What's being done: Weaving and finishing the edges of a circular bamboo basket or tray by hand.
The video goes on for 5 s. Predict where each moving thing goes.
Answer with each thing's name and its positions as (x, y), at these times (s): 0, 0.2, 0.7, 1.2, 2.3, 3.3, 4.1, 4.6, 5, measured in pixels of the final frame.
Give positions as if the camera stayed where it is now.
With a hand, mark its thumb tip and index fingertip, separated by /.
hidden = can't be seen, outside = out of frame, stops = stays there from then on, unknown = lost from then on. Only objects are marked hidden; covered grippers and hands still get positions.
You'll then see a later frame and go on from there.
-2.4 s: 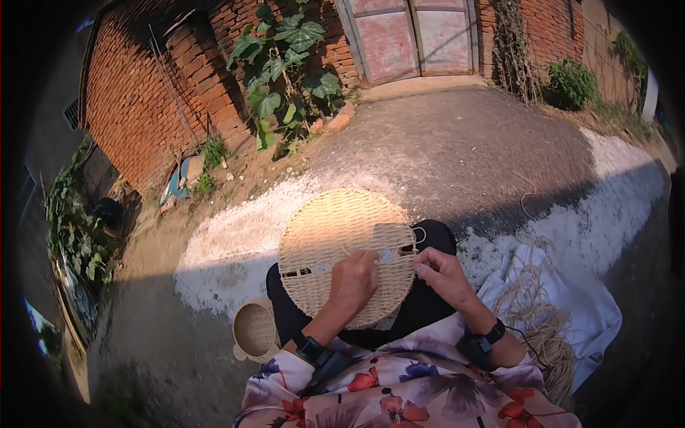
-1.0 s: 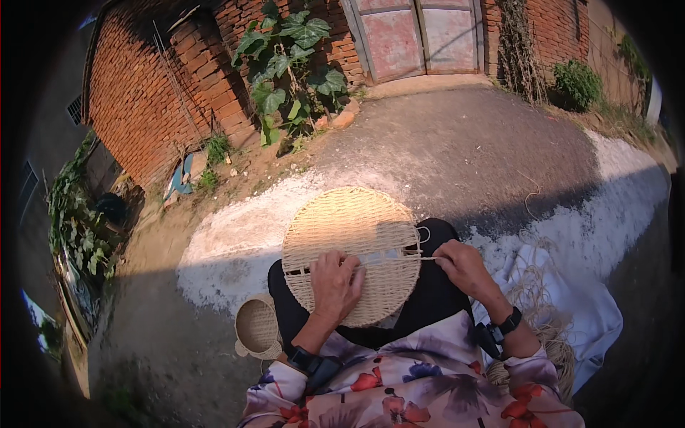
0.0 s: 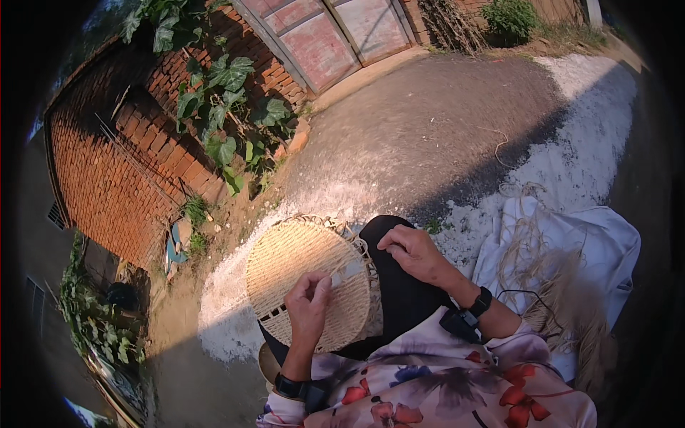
round woven basket on a mold: (311, 284) (312, 281) (314, 281) (313, 281) (315, 281) (321, 271) (323, 269) (319, 275) (316, 281)
long beige weaving strand: hidden hidden hidden hidden hidden (507, 263) (482, 285) (473, 253) (405, 257)
left hand: (326, 278)/(328, 278) (324, 283)/(324, 283) (340, 278)/(339, 275) (353, 266)/(353, 257) (355, 281)/(349, 273) (349, 272)/(349, 269) (356, 271)/(355, 271) (362, 270)/(362, 267) (360, 269)/(360, 265)
right hand: (390, 248)/(384, 244) (386, 249)/(381, 245) (380, 268)/(370, 264) (373, 266)/(375, 265) (383, 264)/(389, 264) (496, 270)/(498, 268) (479, 288)/(480, 290) (471, 256)/(469, 263) (414, 265)/(409, 259)

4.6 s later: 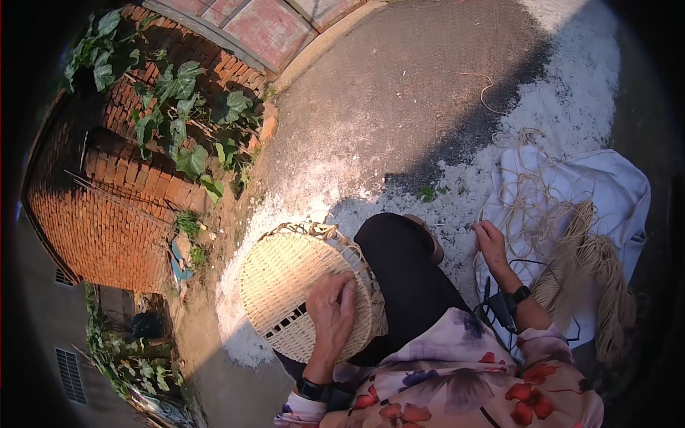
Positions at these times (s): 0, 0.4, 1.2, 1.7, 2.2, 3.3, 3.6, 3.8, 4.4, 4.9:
long beige weaving strand: (476, 224) (394, 267) (385, 279) (334, 306) (333, 324) (296, 358) (346, 397) (315, 362) (313, 355) (268, 336)
left hand: (350, 282)/(351, 279) (349, 281)/(348, 276) (344, 287)/(341, 279) (232, 336)/(239, 334) (261, 360)/(256, 347) (243, 404)/(244, 403) (249, 394)/(240, 389) (308, 364)/(300, 345) (305, 363)/(302, 360) (267, 340)/(268, 338)
right hand: (474, 229)/(473, 235) (406, 276)/(399, 268) (394, 285)/(388, 280) (411, 285)/(406, 281) (371, 316)/(371, 308) (417, 251)/(421, 247) (355, 309)/(355, 304) (329, 354)/(326, 347) (323, 350)/(323, 344) (330, 342)/(330, 339)

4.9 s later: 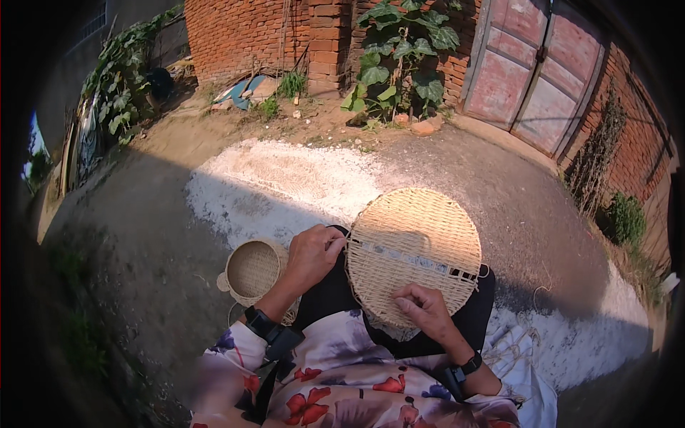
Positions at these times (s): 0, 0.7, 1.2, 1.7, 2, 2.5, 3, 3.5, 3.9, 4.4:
long beige weaving strand: (347, 239) (372, 242) (369, 245) (365, 249) (331, 253) (331, 252) (337, 249) (337, 249) (336, 249) (345, 246)
left hand: (343, 241)/(341, 239) (363, 248)/(370, 239) (365, 254)/(374, 233) (358, 254)/(364, 240) (385, 254)/(386, 250) (381, 252)/(381, 250) (385, 258)/(388, 254) (389, 265)/(396, 243) (390, 261)/(392, 241) (422, 272)/(426, 263)
right hand: (397, 302)/(395, 299) (380, 252)/(380, 250) (381, 253)/(380, 249) (371, 256)/(374, 253) (390, 253)/(390, 258) (411, 268)/(409, 258) (406, 273)/(403, 266) (409, 267)/(408, 265) (403, 266)/(408, 265) (447, 285)/(452, 287)

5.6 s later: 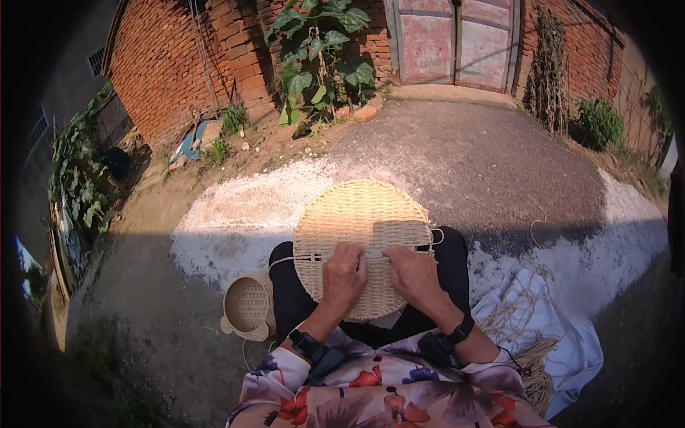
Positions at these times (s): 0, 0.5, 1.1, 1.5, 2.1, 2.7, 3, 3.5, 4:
long beige weaving strand: (302, 257) (301, 259) (306, 257) (377, 254) (382, 252) (401, 250) (404, 251) (410, 246) (433, 243)
left hand: (362, 256)/(361, 253) (373, 253)/(379, 241) (363, 261)/(365, 242) (362, 265)/(362, 253) (379, 255)/(378, 250) (395, 254)/(398, 251) (397, 253)/(405, 239) (402, 264)/(400, 234) (391, 253)/(393, 236)
right hand: (393, 265)/(389, 256) (391, 261)/(388, 255) (387, 256)/(391, 251) (462, 252)/(471, 252) (421, 255)/(417, 249) (418, 261)/(414, 255) (417, 264)/(413, 258) (418, 254)/(418, 251) (447, 246)/(450, 242)

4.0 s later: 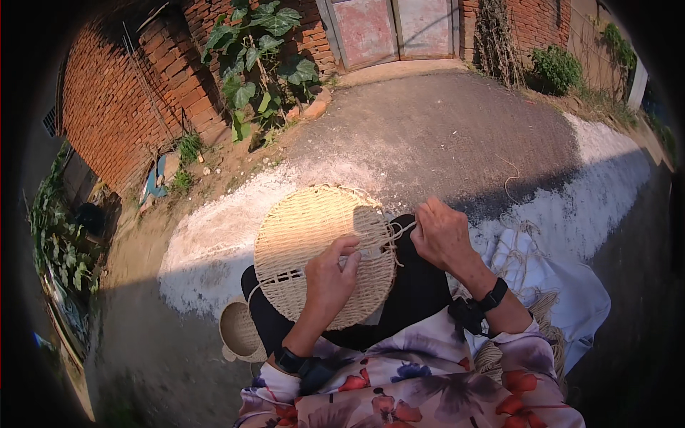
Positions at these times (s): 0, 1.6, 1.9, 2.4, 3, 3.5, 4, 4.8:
round woven basket on a mold: (324, 258) (339, 247) (340, 248) (339, 249) (333, 251) (331, 251) (333, 252) (340, 251)
long beige weaving strand: (396, 234) (400, 283) (395, 289) (379, 255) stops
left hand: (354, 254)/(353, 237) (394, 289)/(397, 284) (383, 289)/(387, 286) (347, 248)/(352, 248) (366, 246)/(369, 252) (380, 251)/(381, 256) (378, 254)/(379, 256) (368, 258)/(366, 261)
right hand: (412, 234)/(414, 229) (405, 286)/(410, 283) (402, 294)/(407, 284) (405, 269)/(404, 265) (397, 252)/(397, 252) (392, 259)/(389, 256) (392, 262)/(393, 256) (407, 257)/(400, 249)

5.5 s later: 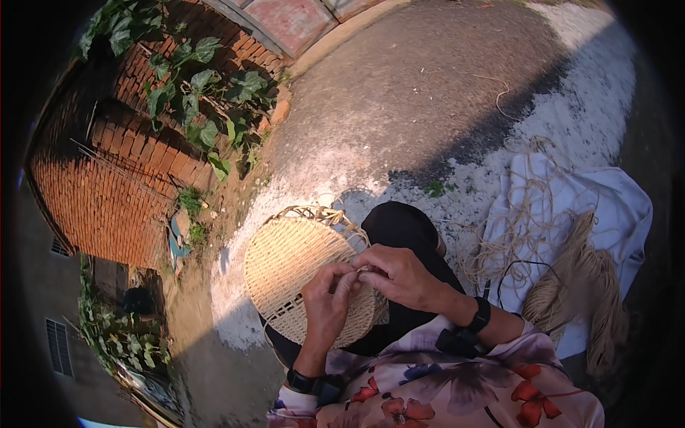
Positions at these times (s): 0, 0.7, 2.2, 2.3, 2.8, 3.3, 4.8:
right hand: (363, 279)/(360, 264) (354, 258)/(367, 259) (368, 268)/(366, 259) (370, 268)/(368, 259) (367, 276)/(371, 268) (376, 342)/(361, 331) (369, 268)/(371, 262)

